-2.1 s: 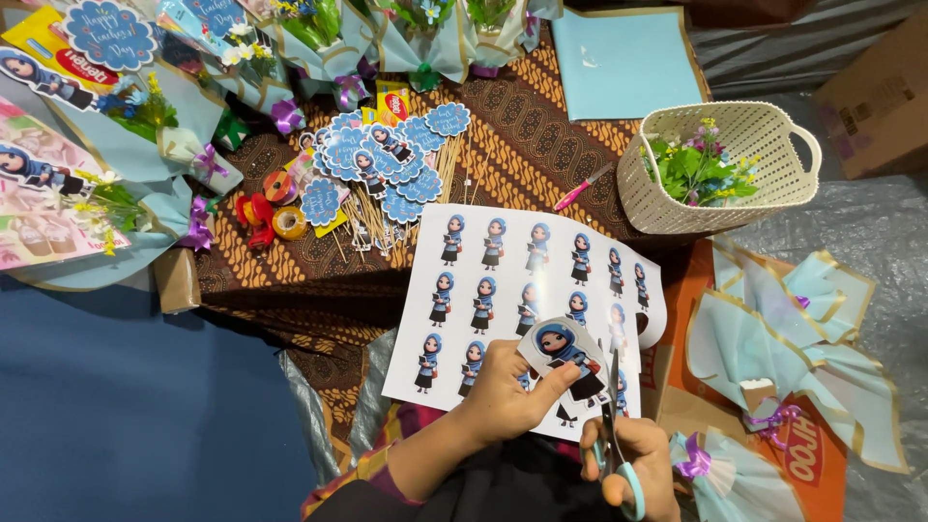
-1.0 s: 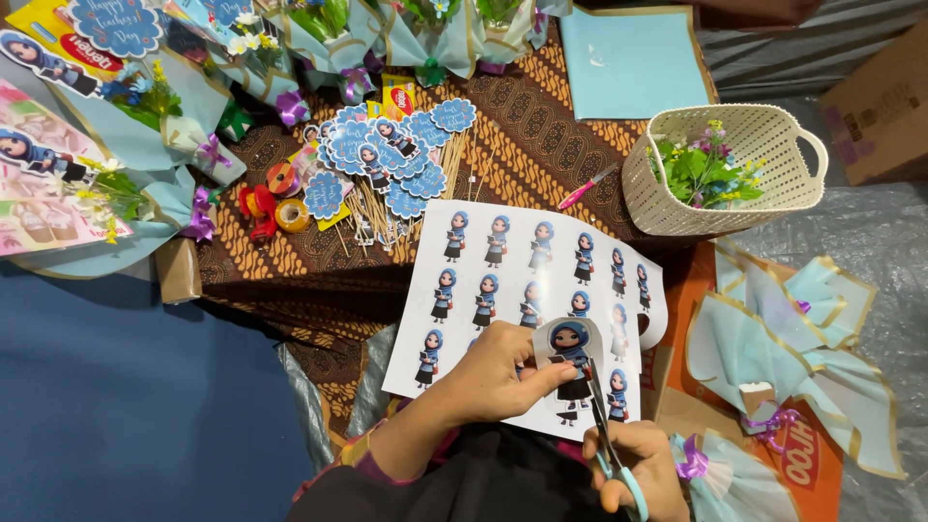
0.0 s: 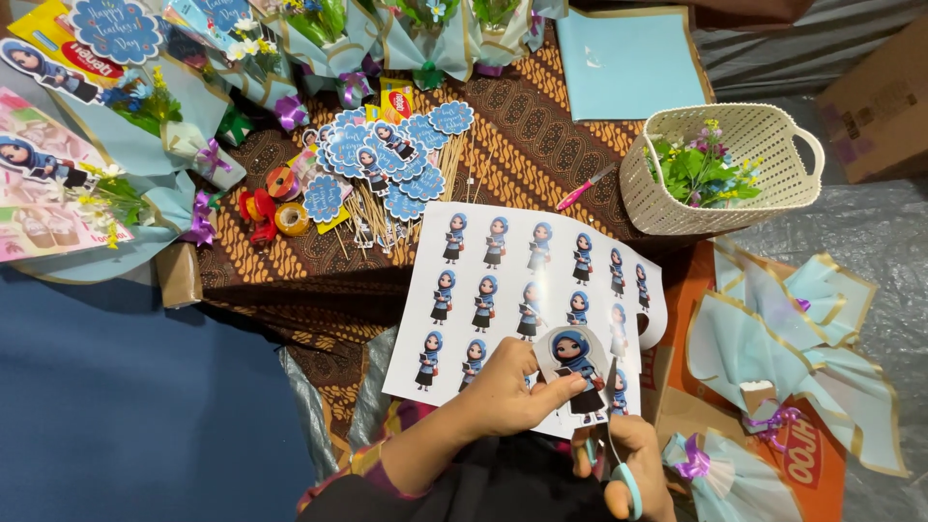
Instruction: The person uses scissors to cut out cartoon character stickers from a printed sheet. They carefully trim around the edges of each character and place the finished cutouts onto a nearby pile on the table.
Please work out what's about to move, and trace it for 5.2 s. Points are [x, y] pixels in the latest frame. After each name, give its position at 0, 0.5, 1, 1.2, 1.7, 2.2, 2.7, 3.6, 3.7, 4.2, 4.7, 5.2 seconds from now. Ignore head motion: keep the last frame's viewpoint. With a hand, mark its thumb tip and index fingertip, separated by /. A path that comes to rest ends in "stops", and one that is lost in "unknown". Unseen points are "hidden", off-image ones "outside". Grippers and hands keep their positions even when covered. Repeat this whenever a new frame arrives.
paper cutout of cartoon girl in blue hijab: [576, 374] [577, 379] [576, 389] [576, 387] [574, 373] [579, 384] [577, 385] [575, 384] [575, 384] [573, 389] [570, 392] [579, 389]
left hand: [583, 376]/[591, 382] [584, 382]/[590, 380] [591, 385]/[588, 404] [590, 386]/[589, 403] [579, 372]/[590, 368] [581, 379]/[557, 401] [579, 380]/[532, 397] [572, 362]/[560, 388] [573, 362]/[568, 388] [574, 364]/[553, 393] [574, 368]/[534, 390] [575, 365]/[572, 392]
right hand: [626, 502]/[577, 448] [636, 495]/[581, 461] [635, 487]/[583, 447] [631, 485]/[587, 459] [621, 489]/[582, 444] [635, 502]/[584, 469] [622, 506]/[581, 455] [617, 503]/[575, 455] [616, 503]/[575, 455] [619, 509]/[580, 460] [616, 515]/[581, 464] [608, 506]/[576, 456]

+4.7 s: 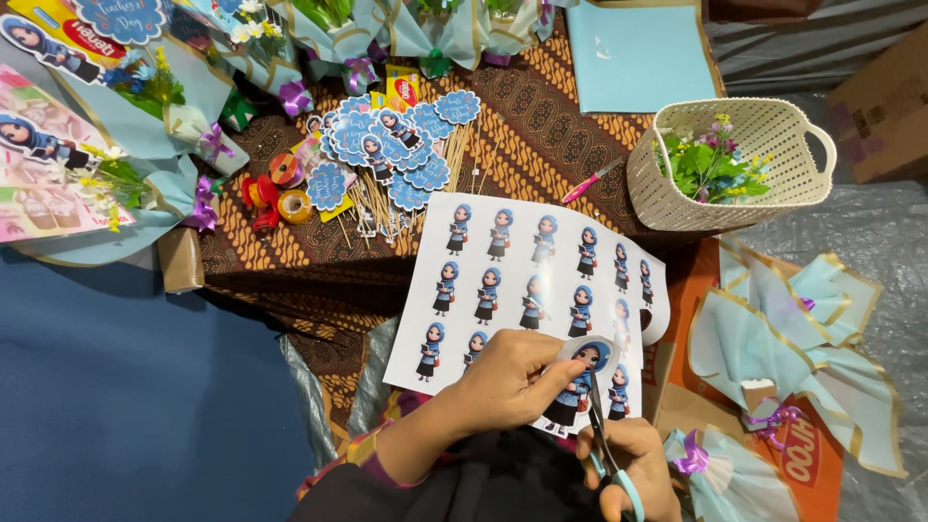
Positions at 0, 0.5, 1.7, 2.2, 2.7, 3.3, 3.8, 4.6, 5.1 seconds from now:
scissors with light blue handles: [600, 434] [605, 429] [606, 427] [606, 426] [610, 429] [615, 429] [607, 423] stops
paper cutout of cartoon girl in blue hijab: [574, 386] [583, 383] [579, 386] [577, 387] [585, 396] [594, 411] [588, 413] [599, 407] [593, 406]
left hand: [579, 361]/[538, 382] [579, 359]/[575, 386] [581, 363]/[541, 397] [579, 361]/[544, 395] [587, 371]/[567, 403] [592, 377]/[570, 389] [583, 376]/[549, 391] [588, 374]/[563, 393] [581, 368]/[572, 392]
right hand: [618, 509]/[582, 457] [610, 499]/[577, 449] [607, 499]/[590, 456] [605, 500]/[591, 458] [608, 503]/[599, 478] [624, 503]/[581, 443] [636, 386]/[572, 401] [615, 487]/[573, 427] [606, 484]/[595, 458]

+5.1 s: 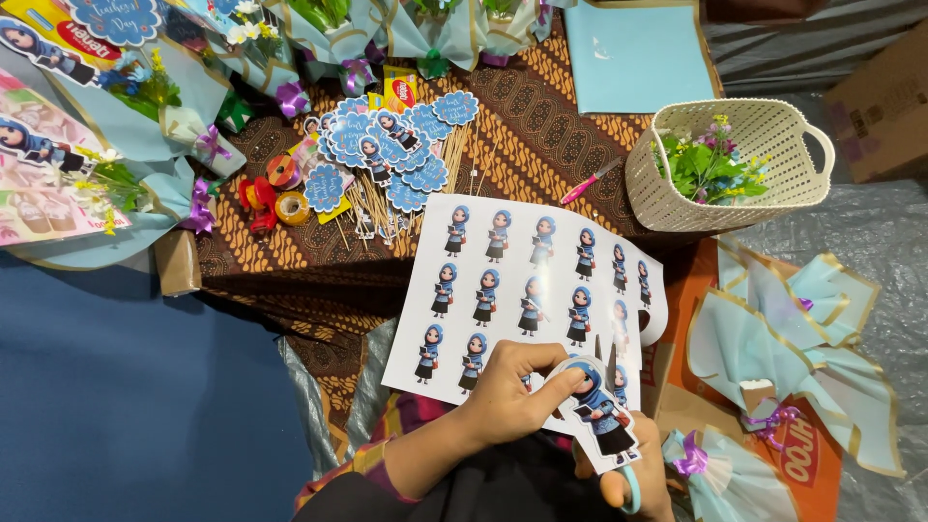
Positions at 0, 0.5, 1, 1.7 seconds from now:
paper cutout of cartoon girl in blue hijab: [594, 412] [588, 414] [576, 414] [575, 397]
left hand: [583, 373]/[573, 397] [579, 372]/[557, 398] [575, 373]/[533, 395] [581, 369]/[570, 383]
right hand: [608, 491]/[596, 463] [609, 493]/[585, 462] [604, 498]/[593, 471] [587, 480]/[579, 450]

